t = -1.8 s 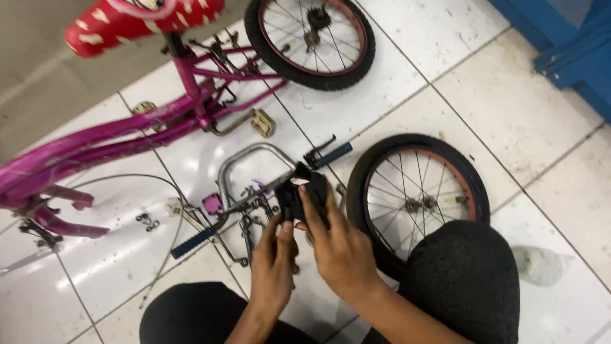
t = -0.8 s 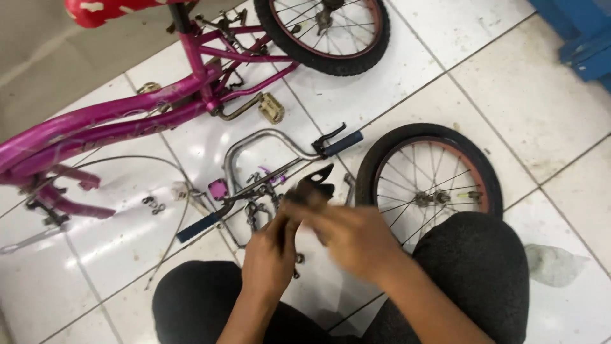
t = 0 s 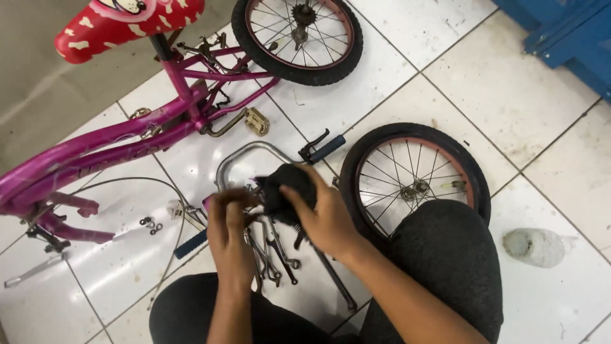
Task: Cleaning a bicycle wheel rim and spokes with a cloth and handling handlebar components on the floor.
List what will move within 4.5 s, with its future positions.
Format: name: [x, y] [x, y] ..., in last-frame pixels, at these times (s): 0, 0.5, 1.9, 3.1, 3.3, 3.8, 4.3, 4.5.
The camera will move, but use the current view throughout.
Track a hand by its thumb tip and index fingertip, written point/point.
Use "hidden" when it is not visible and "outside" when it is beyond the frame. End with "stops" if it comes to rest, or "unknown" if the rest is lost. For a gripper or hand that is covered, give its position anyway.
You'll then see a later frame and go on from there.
black cloth: [289, 191] [278, 211] [264, 216] [364, 181] [378, 163] [382, 120] [363, 114] [365, 112]
black kickstand with spring: [301, 234] [266, 243] [190, 208] [255, 192] [268, 202] [271, 193] stops
front bicycle wheel with red rim: [414, 191] [414, 191] [414, 191] [414, 191] [414, 191] [392, 187] [391, 172] [386, 175]
left hand: [252, 203]/[253, 184] [211, 187]/[260, 185] [111, 187]/[146, 181] [267, 172]/[262, 165] [277, 163]/[275, 156] [333, 130]/[331, 143] [343, 110]/[336, 122] [338, 152]/[321, 139]
right hand: [280, 190]/[286, 167] [284, 195]/[280, 220] [272, 222]/[279, 200] [365, 185]/[367, 173] [383, 155]/[386, 152] [373, 121]/[369, 118] [361, 134]/[356, 120] [362, 126]/[361, 109]

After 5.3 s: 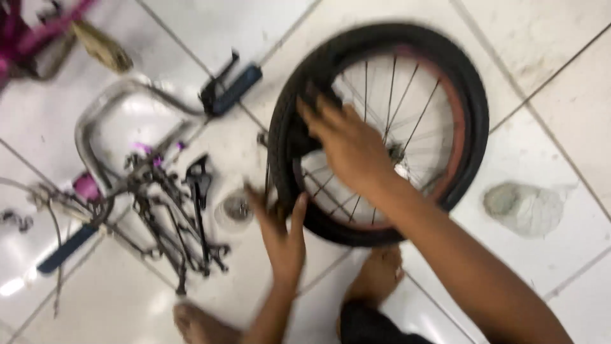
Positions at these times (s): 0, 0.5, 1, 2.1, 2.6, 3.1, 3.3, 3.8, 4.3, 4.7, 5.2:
black cloth: [310, 115] [331, 178] [323, 185] [358, 214] [350, 184] [363, 195] [368, 188] [400, 204] [406, 217] [434, 109] [416, 122]
front bicycle wheel with red rim: [378, 136] [408, 144] [398, 133] [387, 110] [395, 107] [391, 104] [385, 99] [392, 105] [396, 105] [404, 104] [398, 104]
left hand: [314, 216]/[255, 192] [333, 231]/[297, 199] [376, 240]/[344, 214] [319, 176]/[306, 172] [320, 121]/[291, 110] [326, 156]/[308, 158] [315, 134]/[280, 124] [312, 154]/[290, 133] [365, 184]/[329, 152] [365, 182]/[331, 149] [358, 183]/[336, 152]
right hand: [328, 144]/[298, 113] [336, 190]/[313, 182] [338, 187]/[315, 182] [375, 222]/[353, 222] [373, 194]/[353, 185] [379, 203]/[367, 196] [388, 197]/[368, 182] [413, 207]/[400, 189] [416, 221]/[404, 205] [445, 123]/[436, 106] [419, 165]/[410, 137]

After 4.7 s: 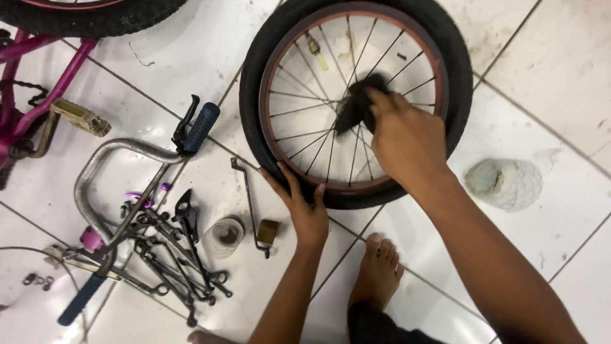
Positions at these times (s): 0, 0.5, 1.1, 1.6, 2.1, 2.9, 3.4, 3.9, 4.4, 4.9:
black cloth: [361, 103] [350, 119] [359, 152] [391, 229] [454, 288] [454, 242] [385, 190] [289, 195] [280, 194] [271, 195]
front bicycle wheel with red rim: [355, 99] [351, 100] [355, 119] [352, 125] [368, 141] [342, 160] [340, 137] [349, 121] [348, 116] [345, 116]
left hand: [321, 185]/[280, 160] [318, 186]/[287, 162] [323, 204]/[307, 182] [348, 232]/[338, 203] [372, 243]/[352, 219] [231, 207]/[279, 203] [241, 195]/[283, 184] [276, 237]/[280, 235] [271, 222]/[267, 230] [272, 237]/[266, 238]
right hand: [373, 114]/[363, 99] [360, 159]/[346, 134] [358, 199]/[352, 185] [382, 224]/[368, 207] [418, 244]/[415, 236] [410, 195]/[411, 179] [364, 180]/[362, 163] [314, 187]/[309, 174] [312, 188]/[305, 176] [305, 195]/[292, 187]

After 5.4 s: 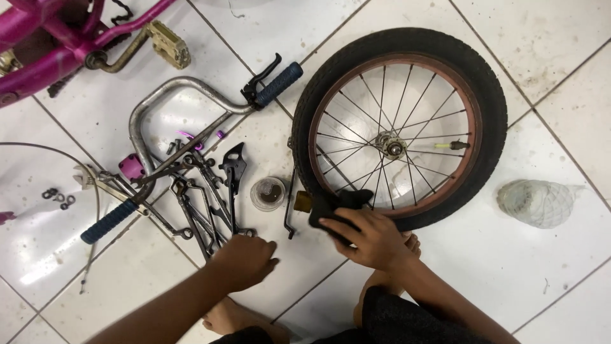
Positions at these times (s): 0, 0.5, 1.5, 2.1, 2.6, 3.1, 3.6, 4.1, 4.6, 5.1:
black cloth: [334, 208] [329, 223] [323, 239] stops
small brown sponge: [303, 201] [303, 201] hidden [278, 194] [277, 205] [277, 203] [277, 201] [284, 203] [281, 201] [278, 199]
small clear plastic cup: [267, 193] [267, 193] [280, 199] [276, 200] [277, 205] [275, 211] [280, 208] [285, 211] [283, 208] [280, 207]
left hand: [273, 259]/[261, 253] [245, 212]/[243, 179] [281, 217]/[285, 184] [276, 217]/[280, 181] [277, 220]/[282, 183] [275, 222]/[281, 185] [281, 228]/[282, 186] [284, 227]/[290, 187] [286, 226]/[287, 186] [282, 223]/[286, 184]
right hand: [333, 233]/[326, 217] [304, 210]/[308, 205] [280, 198]/[275, 195] [276, 206]/[274, 191] [284, 204]/[273, 199] [284, 207]/[277, 198] [281, 204]/[281, 202] [287, 210]/[284, 204] [284, 215]/[294, 208] [275, 211]/[270, 201]

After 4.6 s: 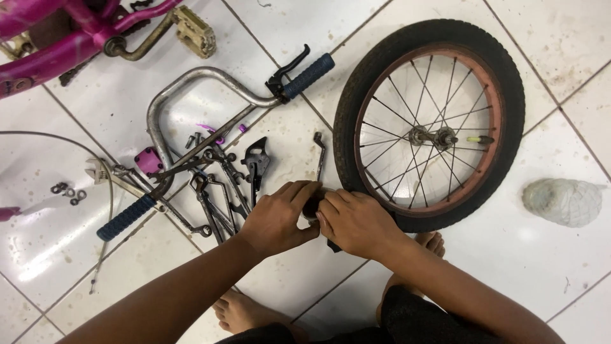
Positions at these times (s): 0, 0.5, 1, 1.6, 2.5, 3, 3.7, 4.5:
front bicycle wheel with red rim: [429, 126] [429, 126] [429, 126] [438, 136] [442, 124] [422, 126] [422, 119] [420, 117]
small brown sponge: [316, 201] [314, 199] [349, 172] [423, 127] [368, 97] [356, 122] [363, 173] [423, 200]
small clear plastic cup: [311, 207] [307, 206] [291, 188] [301, 189] stops
left hand: [315, 226]/[317, 184] [310, 222]/[316, 182] [288, 210]/[289, 174] [373, 84]/[344, 83] [338, 87]/[342, 80] [313, 94]/[328, 70] [346, 85]/[328, 75] [342, 95]/[324, 84]
right hand: [317, 215]/[324, 208] [312, 211]/[304, 202] [353, 185]/[352, 159] [424, 132]/[427, 119] [380, 101]/[372, 98] [363, 124]/[359, 123] [367, 175]/[369, 177] [419, 200]/[427, 205]

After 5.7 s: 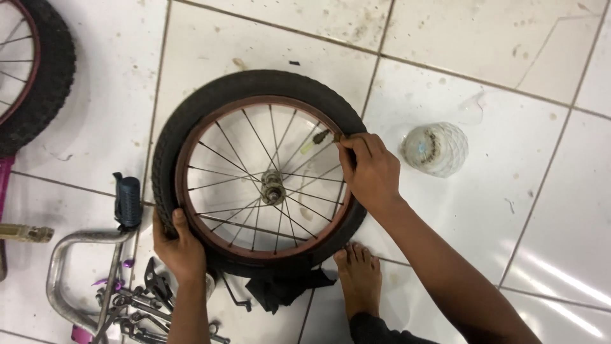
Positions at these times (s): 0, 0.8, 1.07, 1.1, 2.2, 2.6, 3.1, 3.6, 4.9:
front bicycle wheel with red rim: [263, 176] [271, 176] [267, 175] [266, 174] [263, 179] [269, 182] [263, 178] [250, 163] [245, 174]
small brown sponge: [339, 139] [173, 156] [184, 145] [198, 120] [199, 111] [292, 100] [341, 193] [265, 259] [246, 179]
left hand: [178, 210]/[163, 203] [180, 213]/[161, 208] [174, 215]/[159, 208] [174, 215]/[159, 208] [156, 229]/[151, 202] [168, 227]/[160, 209] [160, 220]/[153, 202] [159, 213]/[145, 200] [166, 220]/[151, 203]
right hand: [342, 144]/[347, 144] [193, 159]/[175, 154] [193, 157]/[193, 151] [205, 141]/[205, 135] [208, 116]/[208, 113] [297, 110]/[302, 109] [343, 202]/[350, 197] [267, 261]/[276, 262] [251, 180]/[247, 178]

